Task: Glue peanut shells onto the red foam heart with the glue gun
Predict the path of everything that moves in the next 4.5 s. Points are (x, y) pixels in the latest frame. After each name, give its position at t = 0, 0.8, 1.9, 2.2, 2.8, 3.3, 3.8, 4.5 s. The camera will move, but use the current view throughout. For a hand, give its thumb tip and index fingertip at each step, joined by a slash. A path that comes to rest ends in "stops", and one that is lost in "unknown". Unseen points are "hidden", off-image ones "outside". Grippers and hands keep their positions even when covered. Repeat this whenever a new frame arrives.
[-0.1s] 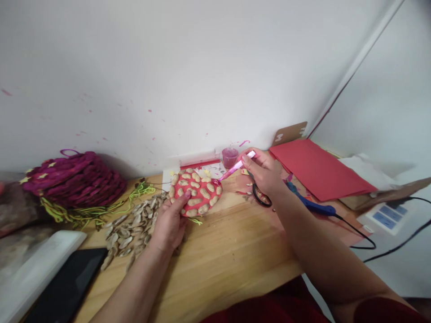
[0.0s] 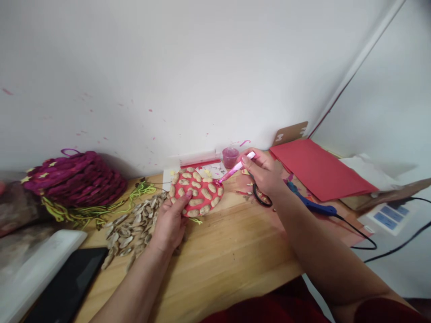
red foam piece covered with peanut shells: (197, 193) (198, 192) (197, 192) (197, 194) (196, 194) (196, 194) (197, 195) (194, 184)
pink and white paintbrush: (236, 168) (236, 167) (236, 169) (230, 176) (228, 179) (228, 180) (226, 180) (235, 148)
left hand: (196, 192)/(193, 196) (197, 193)/(195, 196) (196, 193)/(193, 194) (197, 196)/(194, 195) (197, 193)/(195, 198) (196, 194)/(195, 198) (197, 194)/(196, 198) (200, 195)/(194, 206)
right hand: (241, 156)/(241, 163) (242, 155)/(242, 163) (240, 158)/(240, 164) (232, 169)/(231, 174) (228, 176)/(229, 180) (228, 178)/(228, 181) (228, 177)/(228, 180) (233, 144)/(235, 147)

